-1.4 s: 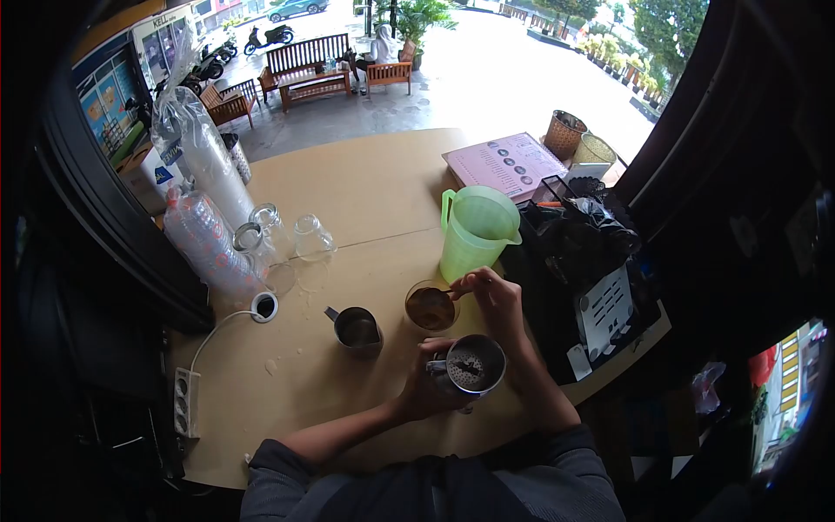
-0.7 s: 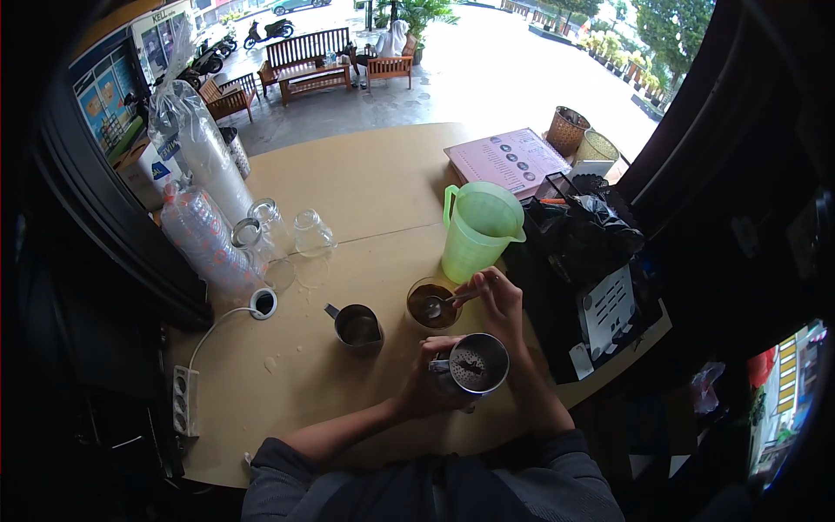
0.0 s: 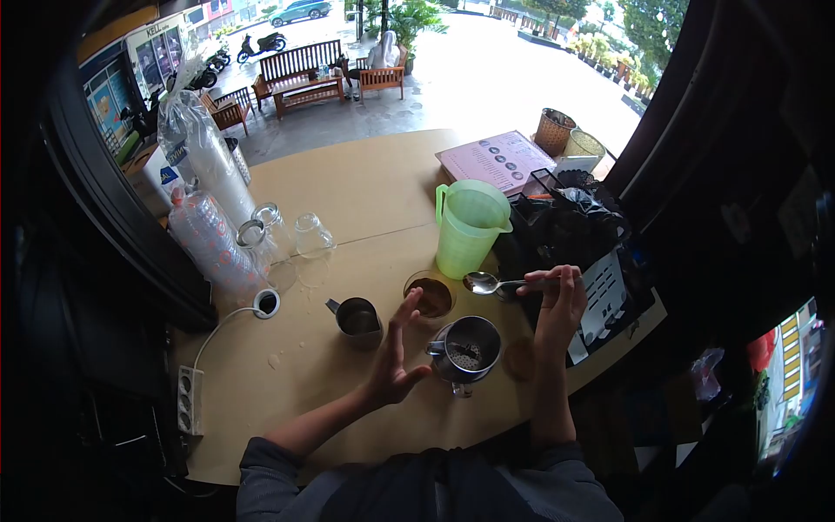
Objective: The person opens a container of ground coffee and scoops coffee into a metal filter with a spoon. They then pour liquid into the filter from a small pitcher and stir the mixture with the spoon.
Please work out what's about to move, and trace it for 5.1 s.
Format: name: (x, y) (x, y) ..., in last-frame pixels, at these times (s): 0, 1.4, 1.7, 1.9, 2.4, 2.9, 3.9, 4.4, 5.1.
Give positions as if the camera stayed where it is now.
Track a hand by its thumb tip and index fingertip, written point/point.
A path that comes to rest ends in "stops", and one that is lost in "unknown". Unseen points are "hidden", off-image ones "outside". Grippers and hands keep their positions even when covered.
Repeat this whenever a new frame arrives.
metal spoon: (506, 283) (506, 349) (505, 348) (508, 351) (517, 342) stops
small metal pitcher: (359, 321) (355, 322) (357, 325) (360, 325) (395, 291) (431, 294) (448, 297) stops
left hand: (435, 370)/(409, 296) (339, 289)/(330, 309) (340, 290)/(332, 309) (345, 283)/(335, 304) (382, 233)/(370, 264) (425, 231)/(409, 261) (443, 240)/(420, 270) stops
right hand: (570, 268)/(550, 275) (517, 357)/(519, 356) (521, 358)/(519, 356) (520, 354)/(520, 355) (555, 352)/(537, 344) (549, 352)/(533, 347) (549, 350)/(535, 348) (555, 353)/(539, 345) (562, 352)/(544, 346)

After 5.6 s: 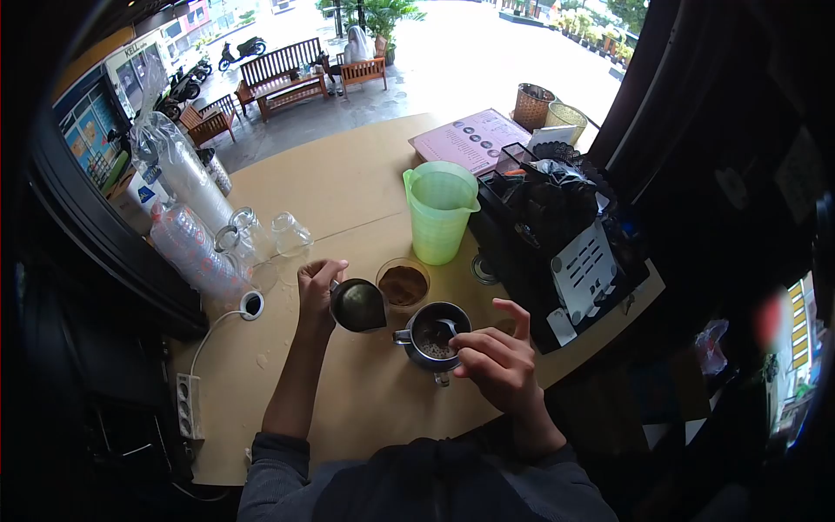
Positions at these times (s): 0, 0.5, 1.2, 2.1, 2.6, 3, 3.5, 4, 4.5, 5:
metal spoon: (458, 339) (452, 335) (457, 332) (451, 342) (449, 337) (455, 347) (439, 347) (447, 337) (473, 322) (473, 329)
small metal pitcher: (357, 305) (354, 324) (358, 322) (351, 319) (351, 319) (351, 319) (351, 319) (351, 319) (351, 319) (357, 322)
left hand: (344, 261)/(329, 285) (343, 289)/(331, 305) (345, 287)/(340, 301) (454, 360)/(412, 311) (459, 359)/(412, 311) (459, 359)/(410, 312) (461, 361)/(412, 312) (460, 360)/(415, 310) (410, 384)/(356, 312) (340, 287)/(335, 304)
right hand: (444, 370)/(466, 362) (451, 364)/(467, 354) (444, 363)/(468, 352) (437, 381)/(461, 365) (447, 368)/(460, 352) (453, 366)/(465, 352) (453, 379)/(455, 356) (478, 360)/(466, 345) (540, 344)/(504, 326) (538, 343)/(504, 330)

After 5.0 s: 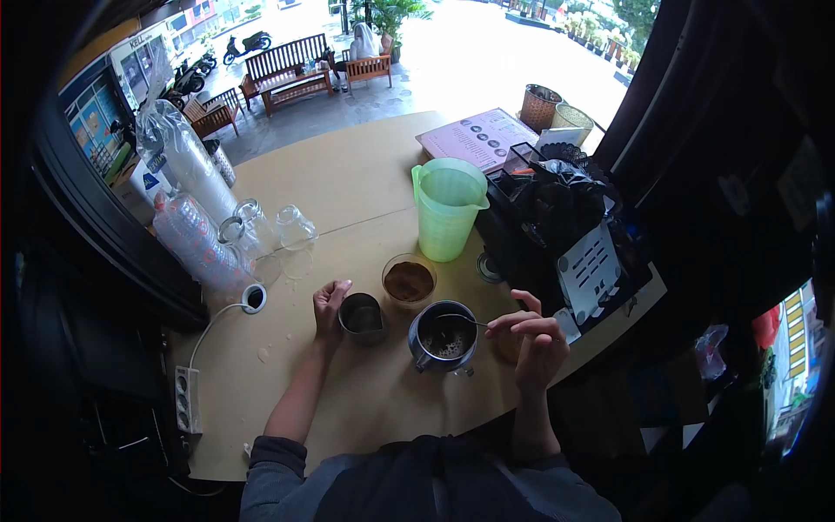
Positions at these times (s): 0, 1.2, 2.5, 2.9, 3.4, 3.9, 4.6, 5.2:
metal spoon: (484, 325) (481, 330) (483, 328) (485, 330) (485, 329) (468, 343) (463, 330) (461, 336)
small metal pitcher: (361, 317) (408, 289) (414, 289) (405, 288) (355, 312) (356, 323) stops
left hand: (345, 282)/(340, 299) (394, 233)/(373, 260) (408, 232)/(380, 257) (392, 233)/(369, 260) (342, 273)/(327, 291) (345, 290)/(333, 304) (456, 372)/(432, 290) (459, 363)/(439, 296)
right hand: (548, 340)/(514, 326) (541, 343)/(509, 331) (546, 341)/(514, 331) (548, 350)/(516, 336) (538, 364)/(509, 341) (502, 370)/(483, 351) (507, 354)/(480, 342) (521, 348)/(485, 337)

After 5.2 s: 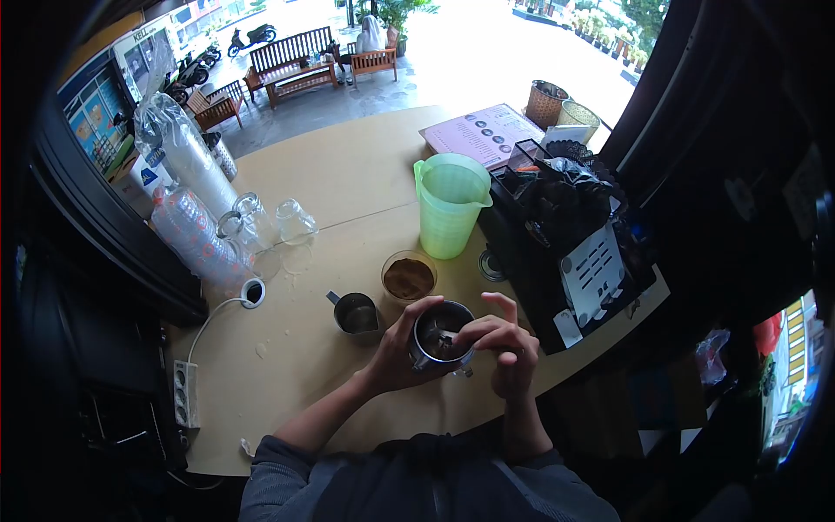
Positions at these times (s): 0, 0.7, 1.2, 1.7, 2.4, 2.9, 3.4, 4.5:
metal spoon: (459, 339) (466, 346) (466, 349) (453, 350) (452, 347) (483, 336) stops
small metal pitcher: (356, 316) (356, 316) (356, 316) (356, 316) (356, 316) (356, 316) (357, 320) (411, 288)
left hand: (458, 364)/(438, 296) (469, 361)/(425, 307) (454, 377)/(404, 314) (458, 371)/(413, 298) (458, 372)/(430, 312) (338, 297)/(332, 270) (344, 282)/(332, 303) (405, 226)/(373, 257)
right hand: (520, 354)/(484, 341) (472, 381)/(475, 356) (475, 387)/(479, 361) (481, 387)/(469, 355) (476, 378)/(470, 347) (554, 366)/(518, 343) (559, 360)/(522, 341) (557, 369)/(519, 347)

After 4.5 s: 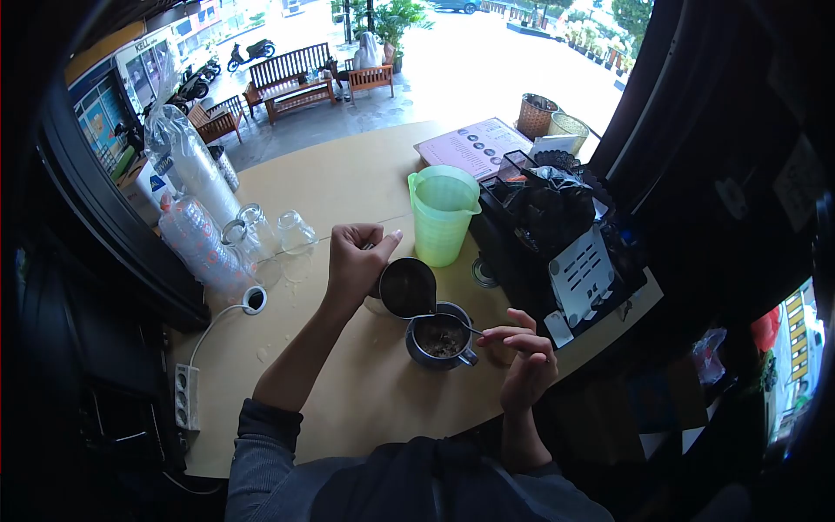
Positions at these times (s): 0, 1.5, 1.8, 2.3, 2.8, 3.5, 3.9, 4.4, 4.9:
metal spoon: (475, 331) (483, 333) (485, 333) (483, 335) (466, 347) (466, 333) (473, 332) (462, 333) (468, 336)
small metal pitcher: (404, 288) (419, 283) (422, 285) (420, 289) (399, 288) (409, 288) (417, 288) (424, 286) (435, 285)
left hand: (399, 231)/(369, 259) (412, 224)/(382, 253) (415, 225)/(385, 253) (415, 228)/(383, 256) (397, 231)/(369, 258) (408, 228)/(377, 251) (419, 228)/(384, 250) (426, 224)/(391, 247) (439, 223)/(405, 248)
right hand: (542, 357)/(506, 339) (553, 362)/(517, 340) (552, 362)/(518, 340) (547, 368)/(515, 345) (497, 366)/(477, 353) (509, 352)/(483, 338) (515, 351)/(490, 339) (487, 359)/(469, 341) (495, 370)/(481, 345)

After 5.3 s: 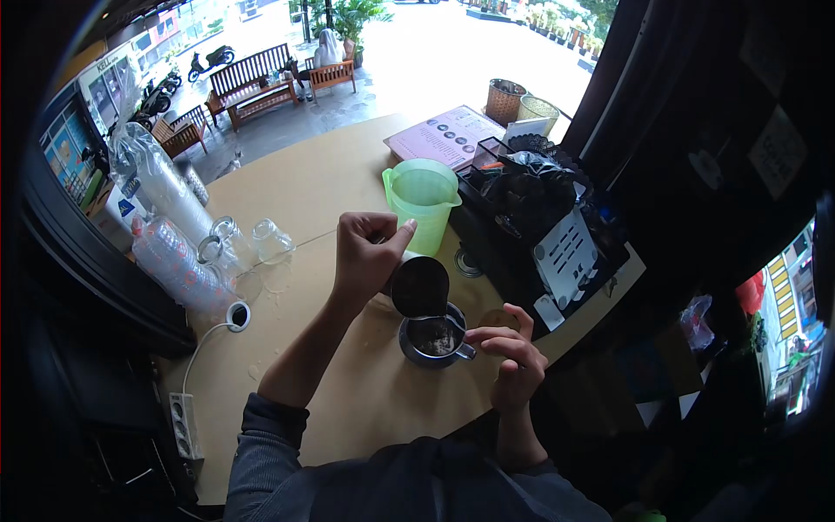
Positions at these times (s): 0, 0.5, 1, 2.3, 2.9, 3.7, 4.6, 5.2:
metal spoon: (465, 333) (455, 331) (454, 335) (462, 324) (462, 324) (475, 330) (464, 345) (445, 335)
small metal pitcher: (417, 287) (376, 296) (371, 308) hidden (361, 298) (403, 287) (410, 286) (386, 292)
clear container of ground coffee: hidden (391, 278) (391, 278) (390, 281) (451, 273) stops
left hand: (412, 222)/(379, 253) (368, 236)/(342, 268) (365, 249)/(340, 279) unknown
right hand: (509, 363)/(485, 342) (487, 360)/(469, 342) (512, 341)/(477, 338) (396, 312)/(386, 256) (445, 298)/(459, 241) (517, 352)/(498, 341) (513, 361)/(497, 345) (480, 366)/(464, 352)

